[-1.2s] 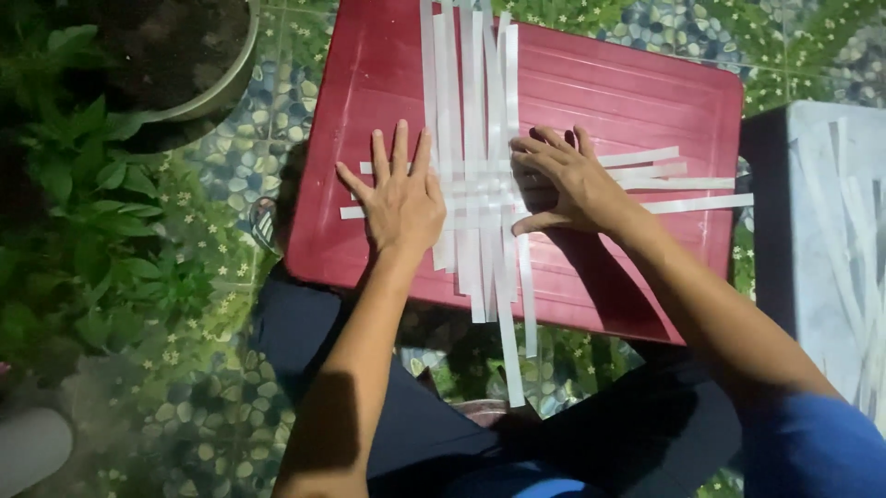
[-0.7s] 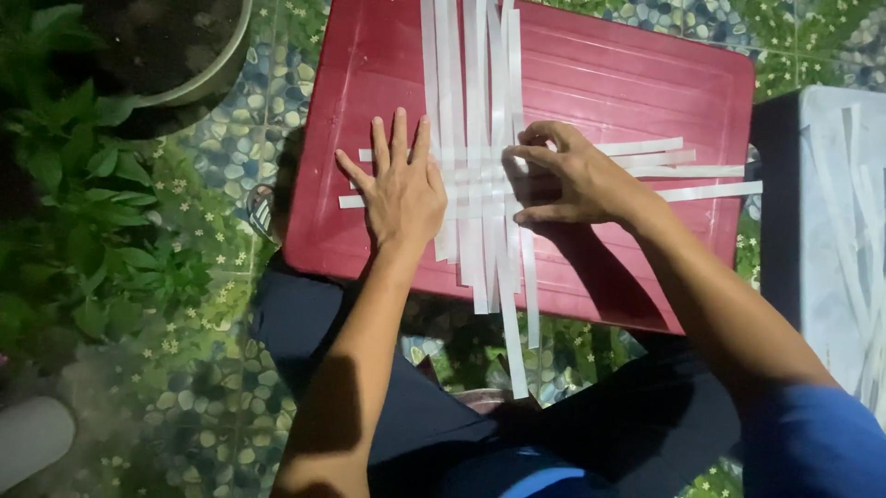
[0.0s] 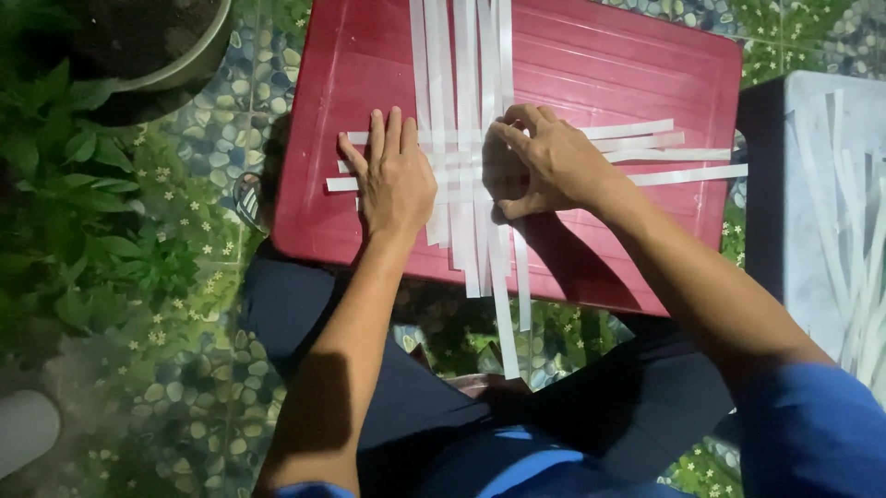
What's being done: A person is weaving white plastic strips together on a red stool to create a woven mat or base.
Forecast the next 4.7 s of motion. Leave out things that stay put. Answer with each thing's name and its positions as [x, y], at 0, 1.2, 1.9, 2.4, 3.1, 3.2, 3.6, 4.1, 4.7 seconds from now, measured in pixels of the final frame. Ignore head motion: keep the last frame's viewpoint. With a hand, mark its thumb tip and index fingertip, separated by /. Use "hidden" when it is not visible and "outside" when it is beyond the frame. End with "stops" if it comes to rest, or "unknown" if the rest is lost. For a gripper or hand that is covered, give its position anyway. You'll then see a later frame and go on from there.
left hand: [410, 151]/[411, 122] [413, 156]/[417, 139] [419, 159]/[423, 139] [420, 153]/[421, 136] [420, 154]/[424, 143] [420, 154]/[424, 145] [420, 156]/[427, 155] [417, 157]/[425, 150] [414, 157]/[427, 147]
right hand: [508, 211]/[497, 131] [498, 181]/[478, 134] [493, 175]/[474, 132] [492, 182]/[476, 131] [502, 176]/[475, 132] [499, 185]/[477, 129] [498, 182]/[478, 132] [502, 177]/[477, 132] [497, 183]/[476, 132]

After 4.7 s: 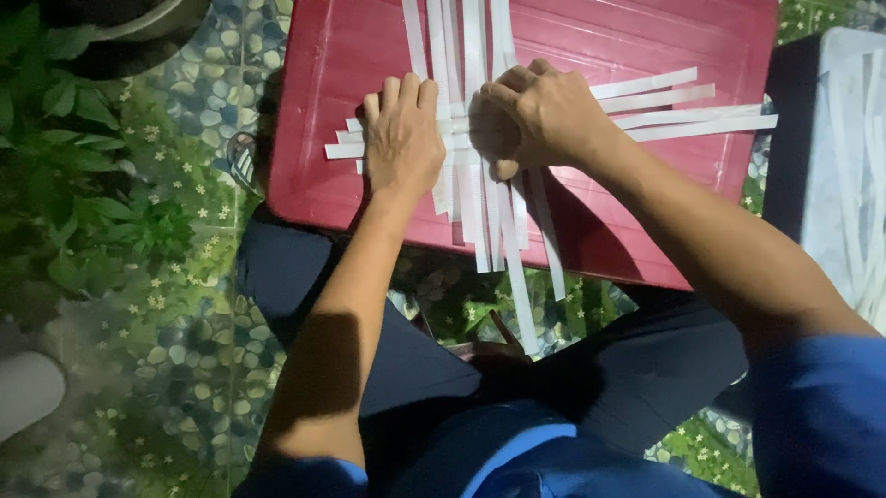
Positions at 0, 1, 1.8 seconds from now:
right hand: [507, 145]/[486, 88] [504, 148]/[491, 93] [499, 167]/[489, 83]

